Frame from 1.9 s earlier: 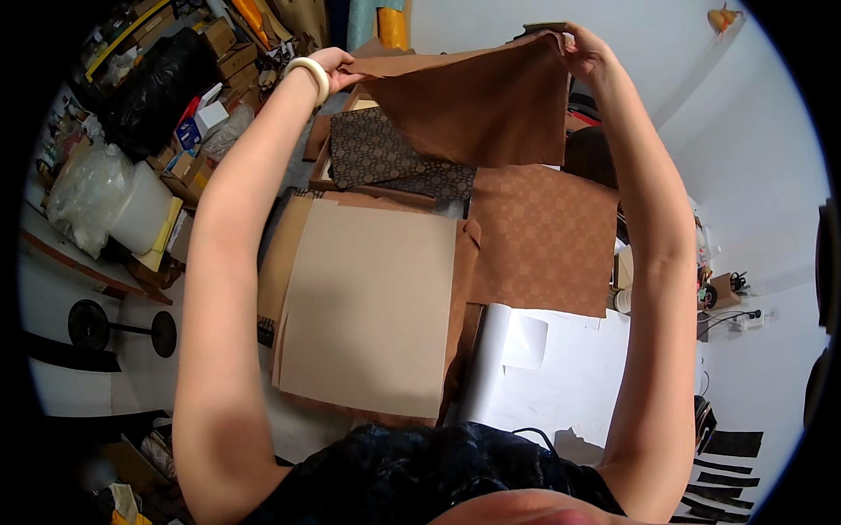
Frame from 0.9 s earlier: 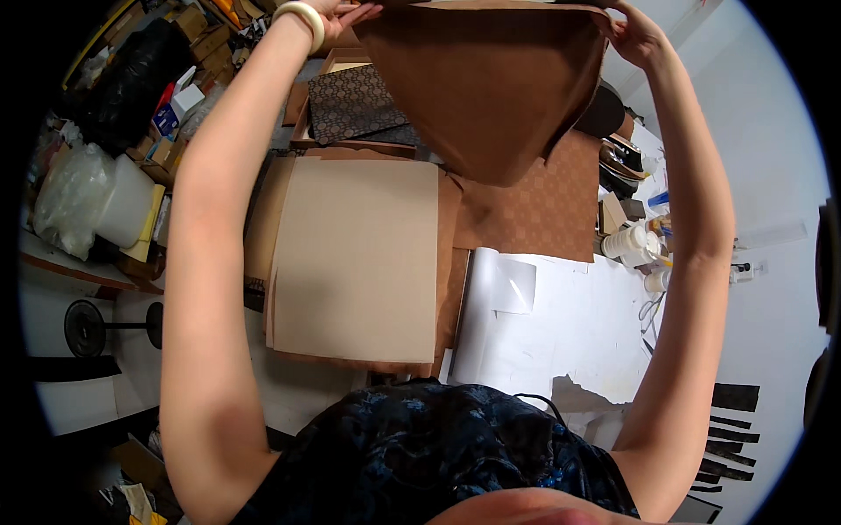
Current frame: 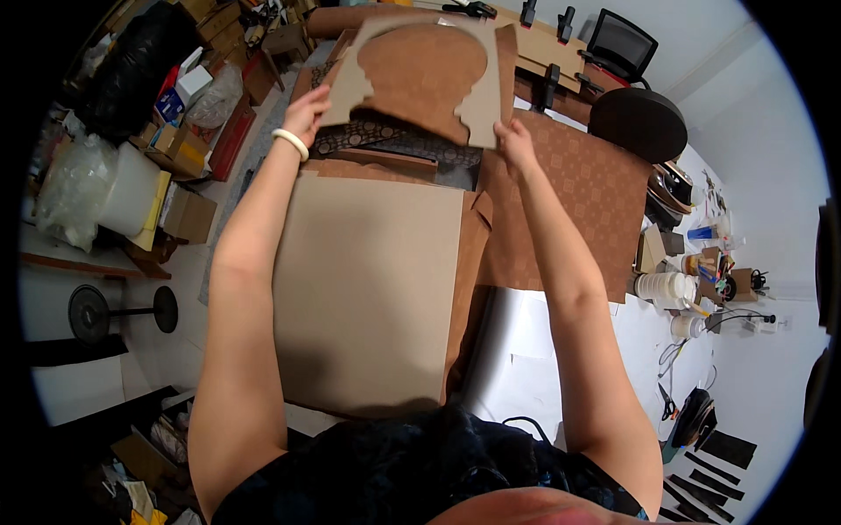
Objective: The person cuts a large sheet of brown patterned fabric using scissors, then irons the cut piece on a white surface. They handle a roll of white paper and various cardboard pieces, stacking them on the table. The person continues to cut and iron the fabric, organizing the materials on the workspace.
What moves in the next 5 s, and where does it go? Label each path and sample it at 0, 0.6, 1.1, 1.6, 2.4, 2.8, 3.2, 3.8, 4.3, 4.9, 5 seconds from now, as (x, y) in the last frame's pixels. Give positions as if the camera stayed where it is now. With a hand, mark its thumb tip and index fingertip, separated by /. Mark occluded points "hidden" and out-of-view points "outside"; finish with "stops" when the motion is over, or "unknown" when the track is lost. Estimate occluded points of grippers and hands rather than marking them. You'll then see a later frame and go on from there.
brown fabric with cut-out cardboard: (420, 76) (396, 145) stops
beige cardboard sheet: (368, 291) (368, 291) (364, 305) (393, 330) (511, 359) (351, 326) (351, 327) (359, 327) (391, 335) (375, 311) (366, 314)
brown patterned fabric piece: hidden hidden (367, 406) (295, 334) (330, 327) (465, 289) (252, 358) (258, 357) (276, 327) (265, 349) (262, 350)
left hand: (321, 99)/(322, 84) (260, 252)/(257, 247) (290, 336)/(276, 324) (295, 357)/(287, 351) (257, 331)/(256, 329) (248, 341)/(251, 332) (244, 345)/(248, 338) (260, 364)/(267, 355) (267, 364)/(274, 355) (265, 371)/(272, 363) (265, 372)/(272, 364)
right hand: (493, 114)/(492, 115) (504, 288)/(504, 288) (438, 356)/(448, 355) (490, 376)/(494, 370) (587, 413)/(593, 398) (428, 382)/(435, 375) (453, 357)/(463, 355) (455, 314)/(461, 315) (487, 351)/(494, 336) (470, 333)/(478, 317) (463, 331)/(470, 318)

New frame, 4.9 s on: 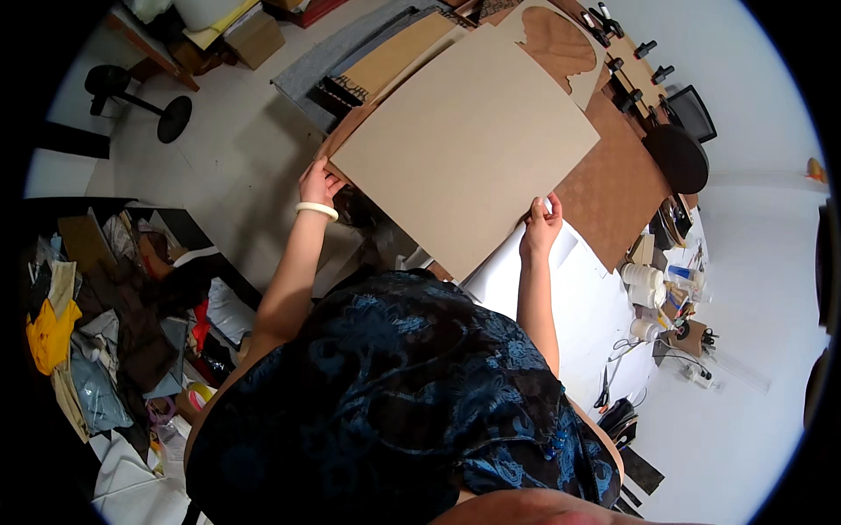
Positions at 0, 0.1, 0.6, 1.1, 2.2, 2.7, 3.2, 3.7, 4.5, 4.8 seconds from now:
beige cardboard sheet: (467, 147) (456, 147) (446, 148) (454, 144) (446, 142) (476, 117) (615, 122) (640, 134) (570, 92) (534, 85)
brown patterned fabric piece: (344, 131) (340, 131) (344, 125) (353, 180) (348, 127) (360, 179) (427, 63) (595, 180) (640, 201) (688, 199)
left hand: (322, 156)/(327, 156) (320, 157)/(326, 157) (321, 153)/(325, 153) (337, 156)/(334, 166) (337, 163)/(333, 167) (329, 143)/(326, 140) (416, 5)/outside outside outside outside
right hand: (535, 195)/(542, 190) (528, 194)/(534, 189) (520, 189)/(522, 190) (527, 179)/(530, 184) (469, 31)/(478, 25) outside (803, 182)/(812, 189) (779, 218)/(792, 210) (706, 190)/(711, 178) (715, 165)/(723, 153)

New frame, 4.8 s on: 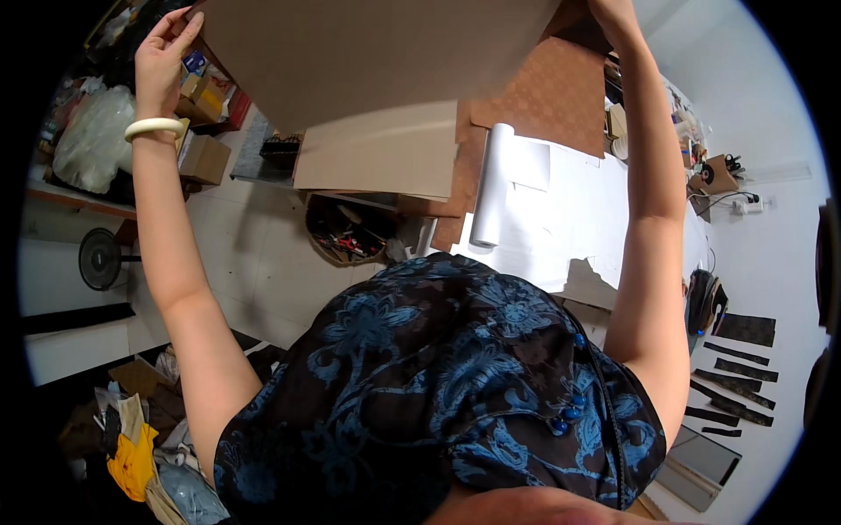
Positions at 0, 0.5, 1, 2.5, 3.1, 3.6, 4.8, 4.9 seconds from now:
beige cardboard sheet: (374, 46) (378, 95) (390, 124) (338, 58) (364, 116) stops
brown patterned fabric piece: (568, 24) (385, 174) (414, 195) (611, 217) (640, 227) (640, 227) (660, 271) (656, 265)
left hand: (197, 21)/(198, 10) (260, 53)/(256, 49) (377, 184)/(366, 158) (299, 111)/(319, 88) (426, 183)/(432, 174) (502, 232)/(505, 221) (647, 220)/(647, 221) (648, 214)/(648, 215)
right hand: outside (468, 4)/outside (496, 137)/(492, 136) (649, 237)/(655, 244) (535, 223)/(539, 221) (622, 247)/(621, 248) (714, 247)/(716, 244) (715, 246)/(717, 243)

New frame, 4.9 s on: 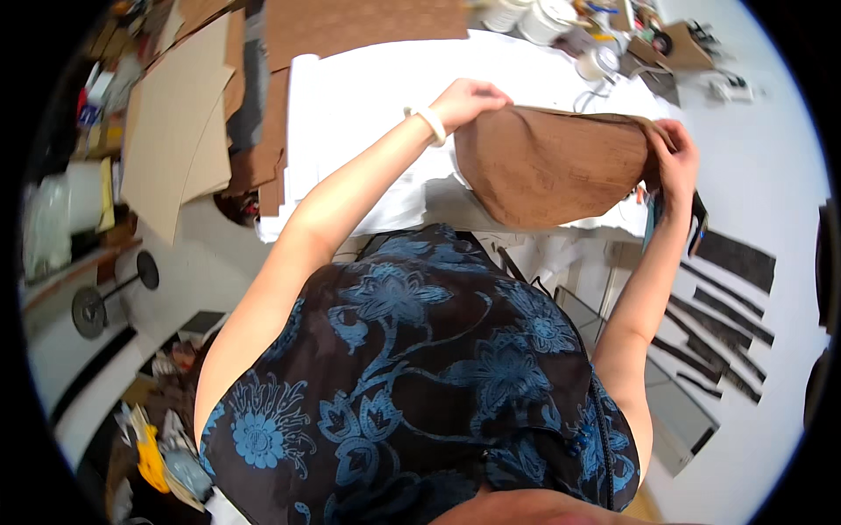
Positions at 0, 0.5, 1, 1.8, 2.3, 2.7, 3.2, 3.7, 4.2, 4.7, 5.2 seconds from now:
brown patterned fabric piece: (555, 164) (521, 127) (500, 139) stops
black scissors: (619, 172) (619, 172) (619, 172) (634, 198) (423, 165) (402, 147) (428, 139) (430, 135) (431, 134) (433, 133) (459, 115)
white paper roll: (305, 127) (305, 127) (305, 127) (300, 126) (298, 113) (294, 89) (337, 108) (341, 112) (346, 112) (350, 113) (379, 109)
white paper offcut: hidden hidden hidden hidden hidden (420, 30) (448, 44) (455, 43) (462, 41) (467, 40) (492, 53)
left hand: (504, 94)/(510, 96) (443, 151)/(457, 142) (443, 164)/(444, 140) (314, 139)/(282, 130) (293, 111)/(303, 108) (298, 108)/(305, 89) (340, 121)/(341, 104) (344, 124)/(345, 107) (350, 125)/(348, 107) (355, 125)/(353, 106) (384, 123)/(383, 104)
right hand: (651, 129)/(654, 125) (596, 199)/(590, 184) (619, 194)/(619, 184) (635, 222)/(642, 214) (427, 203)/(429, 190) (407, 190)/(392, 182) (418, 169)/(410, 173) (422, 167)/(414, 173) (423, 165)/(413, 171) (424, 163)/(414, 163) (447, 138)/(435, 140)

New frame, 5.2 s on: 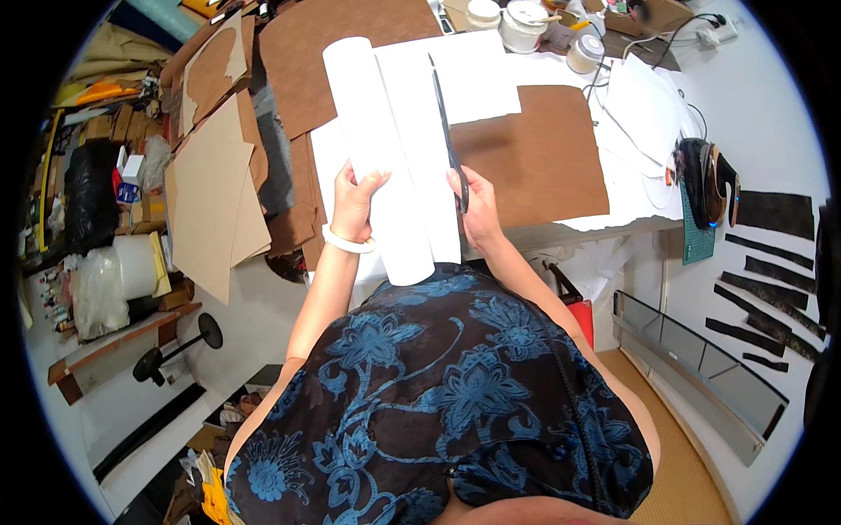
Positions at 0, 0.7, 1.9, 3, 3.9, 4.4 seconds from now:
black scissors: (451, 147) (626, 114) (687, 122) (631, 175) stops
white paper roll: (377, 160) (600, 102) (644, 100) (425, 211) (418, 191) (368, 200)
white paper offcut: (476, 76) (604, 82) (641, 100) stops
left hand: (385, 171)/(384, 154) (559, 122)/(543, 110) (603, 117)/(591, 108) (399, 207)/(396, 196) (413, 188)/(430, 176) (378, 204)/(392, 201)
right hand: (449, 171)/(440, 175) (587, 141)/(574, 142) (660, 138)/(665, 146) (603, 164)/(607, 151) (442, 158)/(458, 162) (625, 78)/(623, 82)

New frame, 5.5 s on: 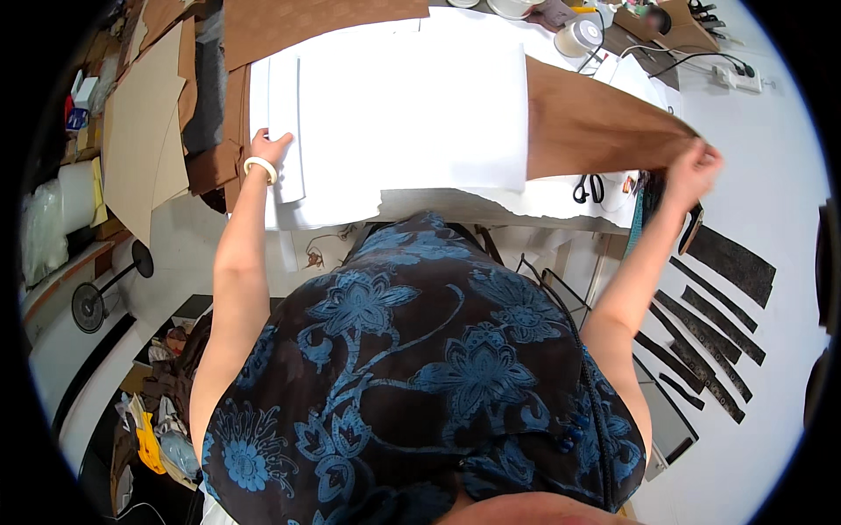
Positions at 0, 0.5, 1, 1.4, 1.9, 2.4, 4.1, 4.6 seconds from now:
brown patterned fabric piece: (598, 129) (680, 160) (535, 74) (444, 144) (427, 13) (429, 84) (381, 23) hidden
left hand: (292, 135)/(275, 133) (379, 113)/(351, 93) (453, 109)/(465, 115) (356, 145)/(368, 142) (259, 25)/(276, 23) (338, 123)/(347, 123) (315, 24)/(309, 17) unknown
right hand: (697, 138)/(703, 148) (786, 123)/(770, 79) (644, 56)/(630, 48) (541, 151)/(542, 156) (603, 3)/outside (522, 98)/(520, 104) unknown

